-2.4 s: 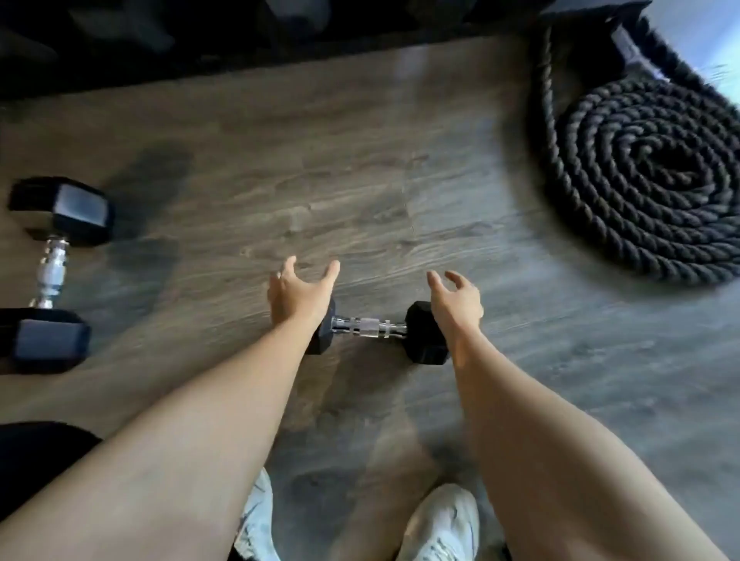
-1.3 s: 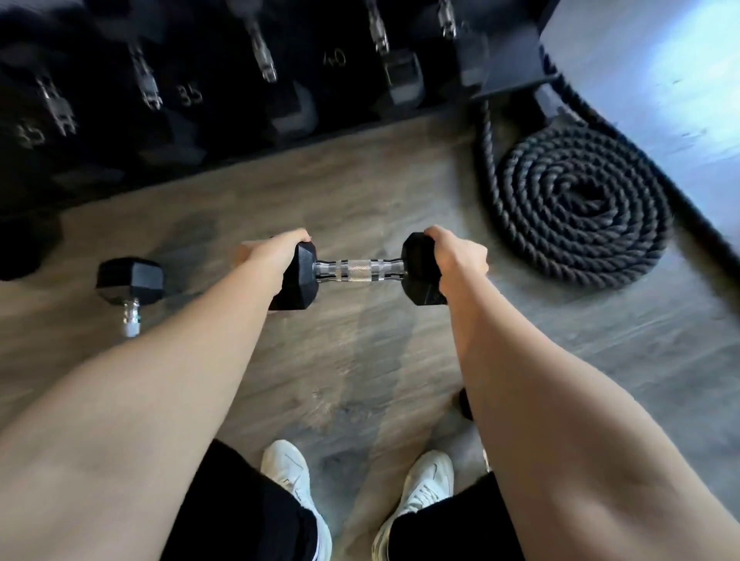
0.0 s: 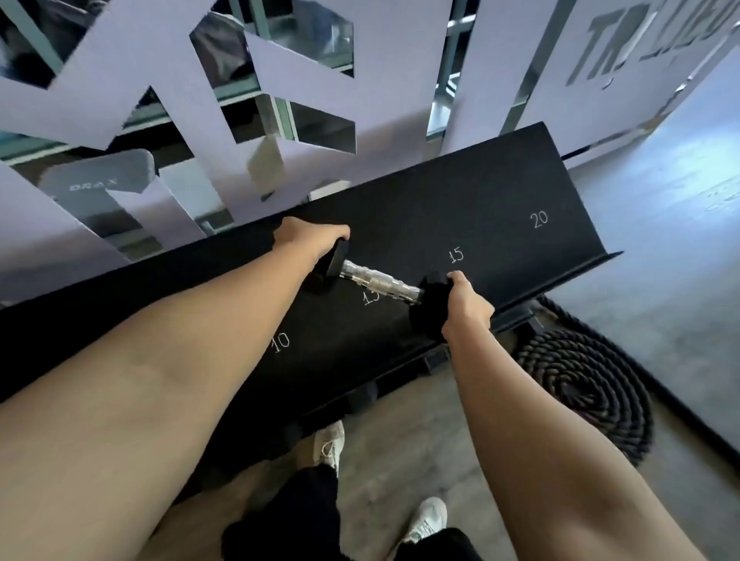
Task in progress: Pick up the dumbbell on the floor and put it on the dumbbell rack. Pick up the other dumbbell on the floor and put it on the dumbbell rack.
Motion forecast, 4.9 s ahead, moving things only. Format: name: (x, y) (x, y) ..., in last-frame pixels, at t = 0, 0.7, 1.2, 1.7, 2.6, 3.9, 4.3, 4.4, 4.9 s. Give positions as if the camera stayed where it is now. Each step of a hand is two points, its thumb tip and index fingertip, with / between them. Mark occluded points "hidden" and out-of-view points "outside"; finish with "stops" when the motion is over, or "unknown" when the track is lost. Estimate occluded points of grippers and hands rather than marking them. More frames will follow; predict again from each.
small black hex dumbbell with chrome handle: (379, 282) (356, 285) (363, 301) stops
left hand: (352, 229)/(306, 232) (349, 237)/(321, 232) (433, 194)/(409, 183) outside outside outside outside outside outside
right hand: (450, 269)/(459, 297) (413, 284)/(407, 297) (514, 226)/(500, 235) outside outside outside outside outside outside

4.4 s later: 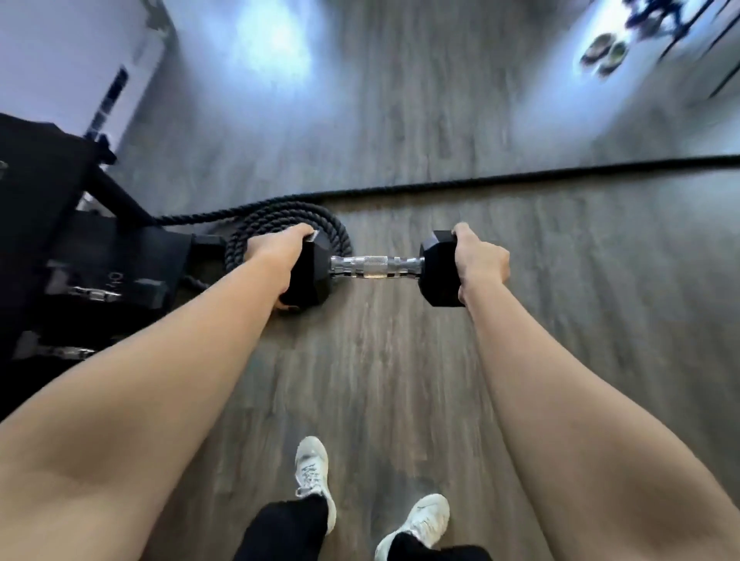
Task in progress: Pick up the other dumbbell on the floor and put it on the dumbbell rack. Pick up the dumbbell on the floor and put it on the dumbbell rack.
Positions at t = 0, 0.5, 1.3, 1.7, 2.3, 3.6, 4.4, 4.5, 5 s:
small black hex dumbbell with chrome handle: (375, 267) outside outside outside outside stops
left hand: (320, 223)/(289, 243) outside outside outside outside unknown
right hand: (458, 224)/(465, 249) outside/(112, 26) outside outside outside unknown

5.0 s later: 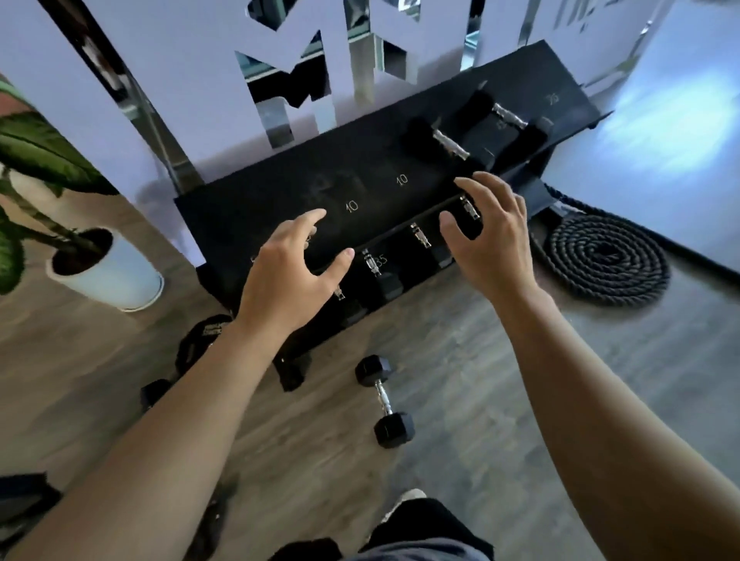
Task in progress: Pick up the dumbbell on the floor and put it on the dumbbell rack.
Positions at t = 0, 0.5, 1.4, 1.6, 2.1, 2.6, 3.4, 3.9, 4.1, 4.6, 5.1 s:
large black hex dumbbell marked 30: (383, 398) (383, 398) (383, 398) (383, 398) (381, 399) (375, 398) (338, 335) (305, 314) (305, 313) (305, 313) (299, 309)
left hand: (348, 253)/(323, 213) (396, 218)/(392, 193) (389, 360)/(384, 354) (386, 361)/(380, 361) (386, 366)/(380, 371) (377, 365)/(374, 368) (332, 298)/(329, 297) (297, 281)/(290, 285) (297, 279)/(290, 280) stops
right hand: (447, 214)/(459, 183) (468, 248)/(497, 234) (417, 413)/(424, 421) (411, 425)/(414, 432) (405, 419)/(403, 429) (400, 415)/(399, 425) (370, 352)/(369, 360) (338, 323)/(344, 335) (338, 323)/(346, 336) (333, 328)/(336, 319) (322, 328)/(322, 321)

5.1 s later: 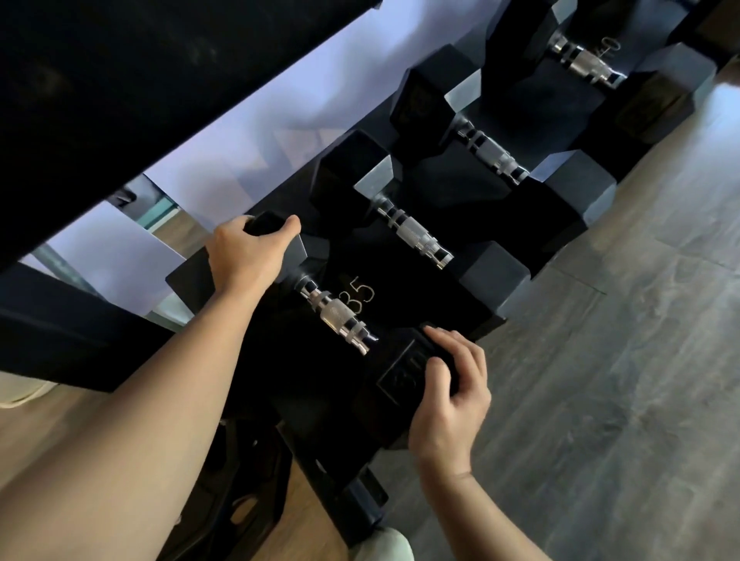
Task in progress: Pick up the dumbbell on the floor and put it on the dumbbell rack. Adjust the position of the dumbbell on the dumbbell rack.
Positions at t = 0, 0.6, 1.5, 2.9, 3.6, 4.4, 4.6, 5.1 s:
left hand: (294, 214)/(277, 237) (285, 203)/(264, 230) (288, 199)/(266, 223) (567, 239)/(527, 220) unknown
right hand: (435, 358)/(423, 333) (416, 317)/(407, 306) (379, 326)/(408, 305) (608, 264)/(592, 278) unknown

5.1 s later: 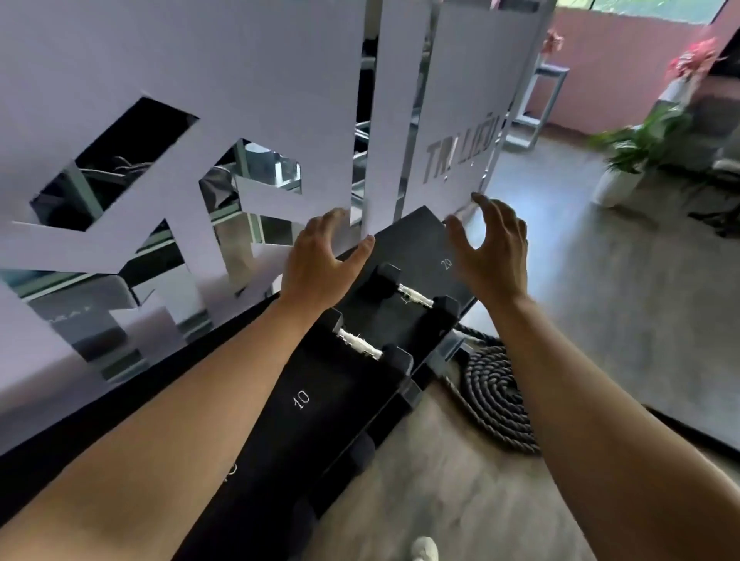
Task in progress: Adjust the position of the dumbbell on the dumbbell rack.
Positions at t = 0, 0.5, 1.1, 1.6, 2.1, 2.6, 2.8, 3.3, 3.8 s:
small black hex dumbbell with chrome handle: (360, 345) (360, 345) (361, 342) (366, 338) (368, 336) (376, 341) stops
left hand: (369, 240)/(345, 214) (344, 290)/(322, 288) (345, 303)/(319, 304) (358, 297)/(338, 292) (360, 289)/(336, 287) (399, 265)/(375, 258) (400, 266)/(382, 262) (408, 262)/(396, 255) (408, 262)/(392, 254)
right hand: (454, 215)/(475, 194) (399, 304)/(405, 300) (388, 342)/(390, 341) (393, 348)/(391, 352) (397, 338)/(397, 342) (441, 295)/(443, 293) (439, 295)/(441, 293) (440, 304)/(443, 305) (438, 305)/(439, 314)

